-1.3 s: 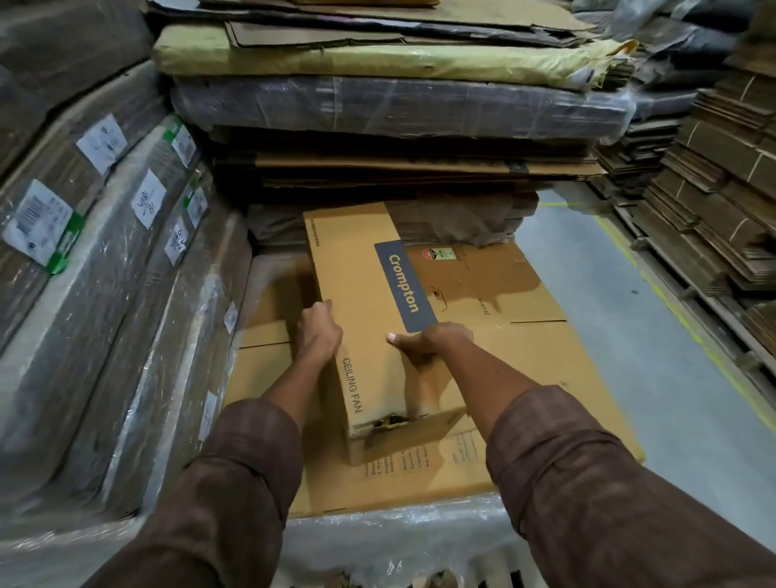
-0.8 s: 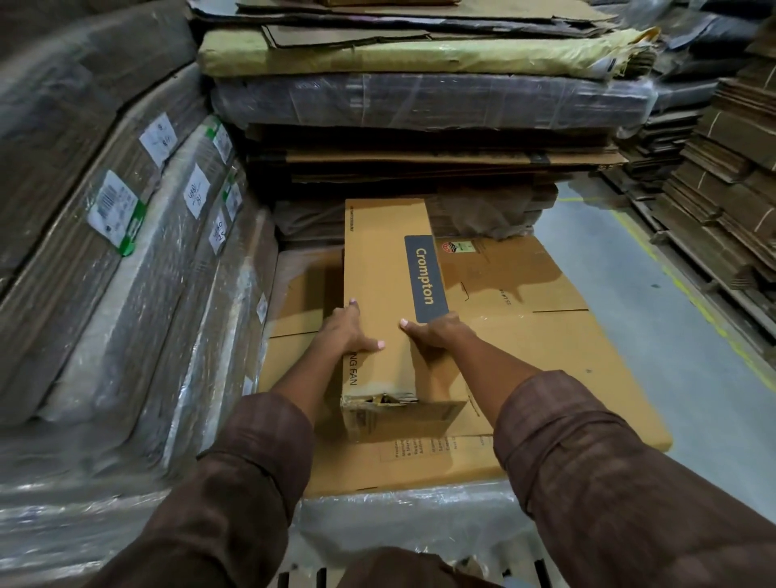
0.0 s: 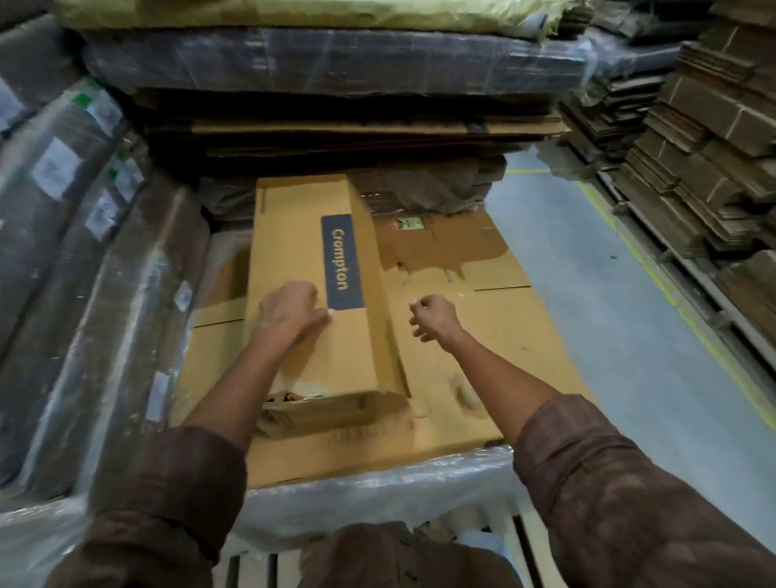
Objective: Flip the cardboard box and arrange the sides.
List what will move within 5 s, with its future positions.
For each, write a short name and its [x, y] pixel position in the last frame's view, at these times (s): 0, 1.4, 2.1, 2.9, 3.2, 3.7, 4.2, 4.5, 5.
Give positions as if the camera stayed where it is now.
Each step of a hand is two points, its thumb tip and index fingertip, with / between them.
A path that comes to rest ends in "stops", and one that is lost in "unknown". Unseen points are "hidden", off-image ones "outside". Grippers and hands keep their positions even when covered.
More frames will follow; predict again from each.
Crompton ceiling fan cardboard box: [318, 297] [283, 316] stops
roll of clear packing tape: [468, 393] [322, 280] [229, 288] [211, 284] [228, 285] [242, 293] [236, 297] [242, 302] [247, 299]
left hand: [333, 311]/[312, 301] [289, 229]/[321, 270] [252, 245]/[266, 253] [226, 242]/[231, 242] [236, 240]/[239, 248] [248, 248]/[251, 253] [256, 257]/[255, 268] [253, 261]/[255, 266] [250, 257]/[253, 254]
right hand: [414, 302]/[414, 319] [349, 249]/[352, 261] [262, 254]/[262, 268] [249, 264]/[246, 255] [262, 268]/[254, 263] [272, 271]/[266, 272] [264, 280]/[266, 281] [248, 269]/[276, 294] [261, 258]/[279, 288]

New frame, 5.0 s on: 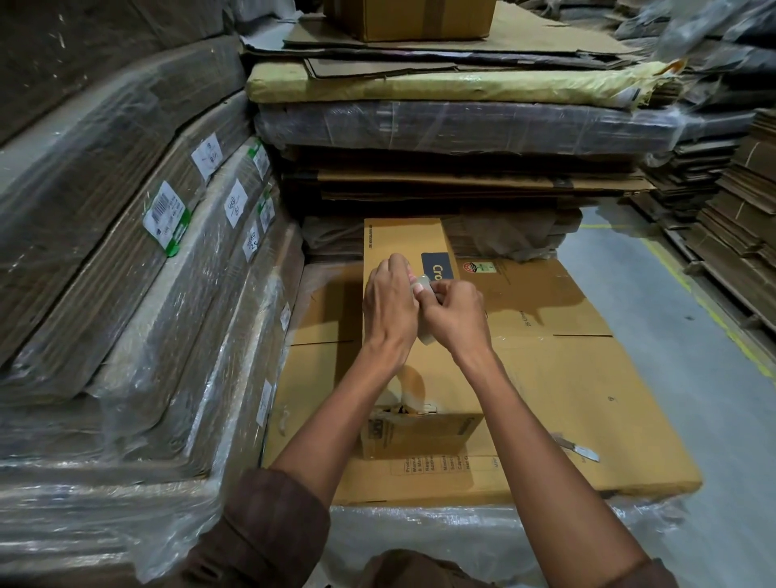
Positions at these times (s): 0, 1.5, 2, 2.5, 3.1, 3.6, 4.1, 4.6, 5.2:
roll of clear packing tape: [424, 308] [417, 322] [436, 337] [461, 373] [467, 410] [470, 415] [547, 444] [599, 541] [570, 557]
left hand: [403, 278]/[407, 276] [403, 282]/[396, 286] [391, 276]/[386, 281] [387, 313]/[380, 318] [369, 395]/[363, 399] [373, 401]/[364, 403] [487, 355]/[482, 352] [547, 434]/[555, 437] [533, 458]/[532, 450]
right hand: [416, 279]/[423, 306] [408, 313]/[411, 314] [433, 319]/[437, 336] [431, 355]/[449, 366] [429, 396]/[452, 392] [430, 402]/[455, 394] [538, 436]/[551, 438] [584, 514]/[589, 522] [558, 523]/[565, 541]

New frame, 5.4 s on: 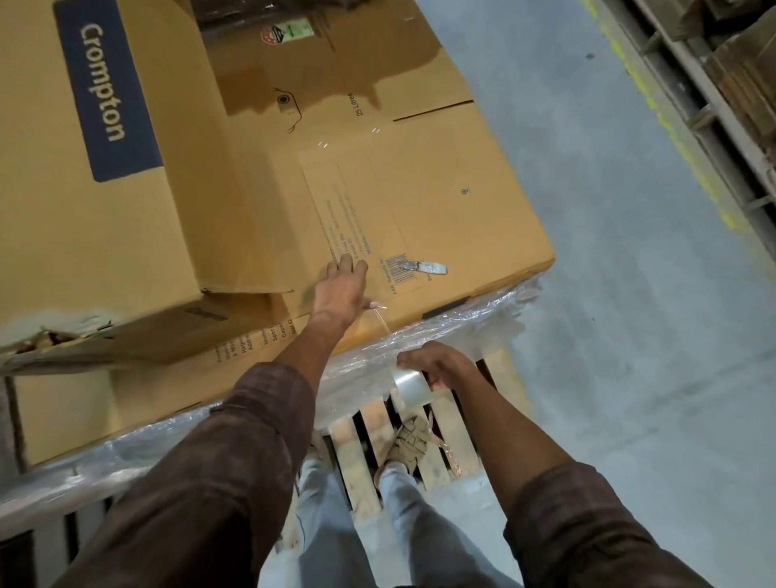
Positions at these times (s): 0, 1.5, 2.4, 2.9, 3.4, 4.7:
small metal cutter blade: [424, 267] [412, 269] [409, 351] [407, 353] [408, 352] [401, 281]
left hand: [373, 305]/[357, 274] [395, 364]/[393, 363] [391, 364]/[389, 363] [390, 362]/[390, 363] [388, 364]/[387, 364] [390, 367]/[386, 371]
right hand: [396, 360]/[410, 371] [434, 277]/[428, 262] [441, 352]/[414, 345] [422, 355]/[412, 348] [435, 358]/[416, 353] [397, 382]/[418, 385]

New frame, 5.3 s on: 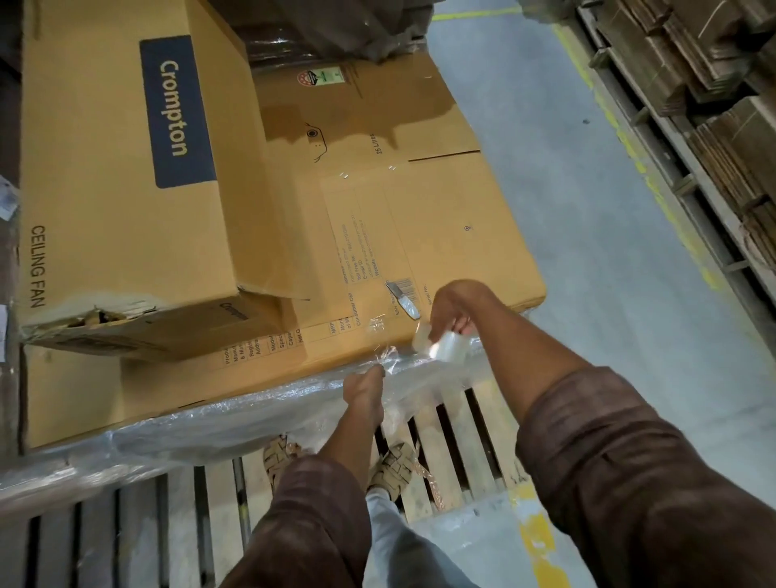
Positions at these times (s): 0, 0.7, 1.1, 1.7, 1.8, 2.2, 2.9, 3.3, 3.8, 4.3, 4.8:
roll of clear packing tape: [444, 343] [417, 276] [407, 282] [386, 292] stops
strip of clear tape: [383, 346] [354, 323] [346, 283] [119, 266] [89, 296] [84, 316] [99, 325] [97, 326] [117, 323] stops
left hand: [387, 375]/[377, 381] [372, 327]/[371, 340] [333, 270]/[333, 270] [107, 247]/[61, 289] [72, 271]/[20, 315] [56, 304]/[19, 298] [36, 300]/[26, 287] [64, 315]/outside [114, 300]/[14, 226] [56, 318]/[37, 223] [86, 362]/[69, 254]
right hand: [426, 341]/[446, 329] [365, 292]/[388, 293] [350, 275]/[353, 276] [126, 258]/[143, 253] [109, 284]/[118, 278] [88, 305]/[117, 305] [106, 304]/[152, 316] [129, 307]/[171, 314] [104, 306]/[178, 307] [150, 300]/[168, 301] [149, 307]/[183, 308]

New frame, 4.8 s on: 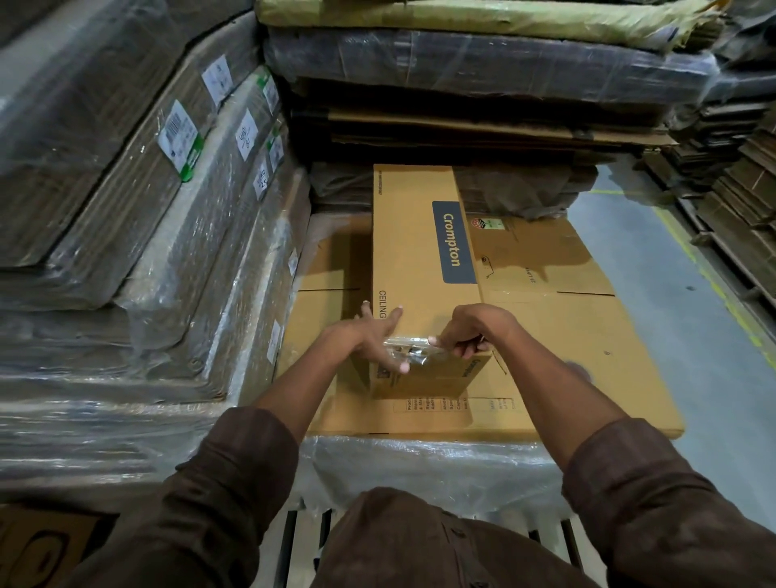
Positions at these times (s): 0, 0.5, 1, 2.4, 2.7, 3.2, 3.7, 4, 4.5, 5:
left hand: [403, 368]/[397, 305] [382, 358]/[400, 305] [388, 363]/[399, 307] [399, 355]/[393, 306] [413, 352]/[393, 304] [391, 362]/[395, 308] [378, 365]/[396, 308] [405, 343]/[394, 311] [407, 336]/[391, 313] [394, 334]/[392, 314]
right hand: [432, 346]/[456, 352] [424, 366]/[452, 354] [426, 363]/[443, 331] [443, 363]/[454, 347] [420, 364]/[446, 341] [426, 370]/[452, 349] [452, 367]/[464, 355] [418, 351]/[446, 344] [423, 356]/[446, 345] [433, 347]/[449, 337]

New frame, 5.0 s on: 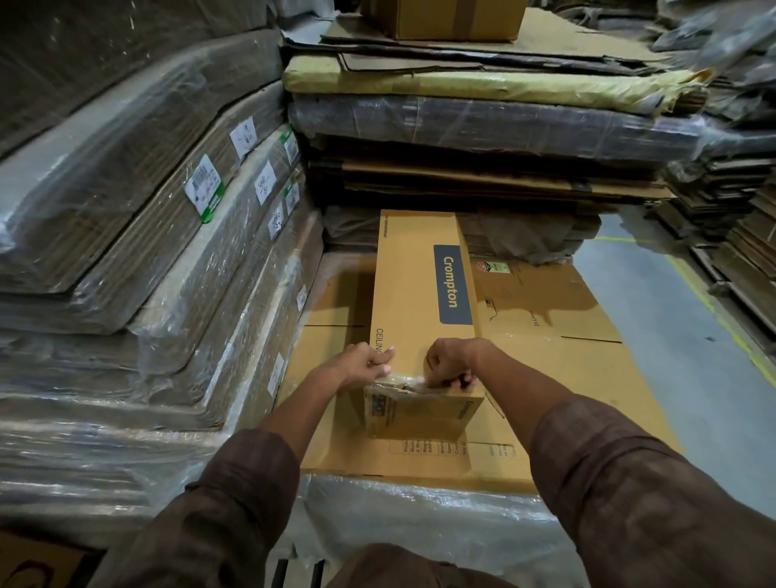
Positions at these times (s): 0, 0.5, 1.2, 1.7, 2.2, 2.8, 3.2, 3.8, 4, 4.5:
Crompton ceiling fan cardboard box: [423, 313] [423, 313] [420, 313] [404, 310] [415, 312] [422, 322] [424, 327] [399, 314] [397, 317] [412, 328]
strip of clear tape: [404, 384] [400, 386] [478, 348] stops
left hand: [389, 371]/[389, 351] [370, 388]/[388, 351] [413, 328]/[385, 312] [395, 332]/[369, 311] [408, 335]/[383, 311] [449, 366]/[423, 331] [417, 374]/[428, 322] [444, 397]/[422, 350] [425, 361]/[414, 346] [342, 313]/[282, 280]
right hand: [426, 386]/[443, 377] [428, 380]/[444, 371] [460, 336]/[487, 348] [433, 325]/[454, 341] [442, 333]/[457, 333] [461, 344]/[497, 325] [464, 350]/[492, 327] [443, 328]/[458, 279] [449, 338]/[462, 290] [467, 332]/[471, 294]

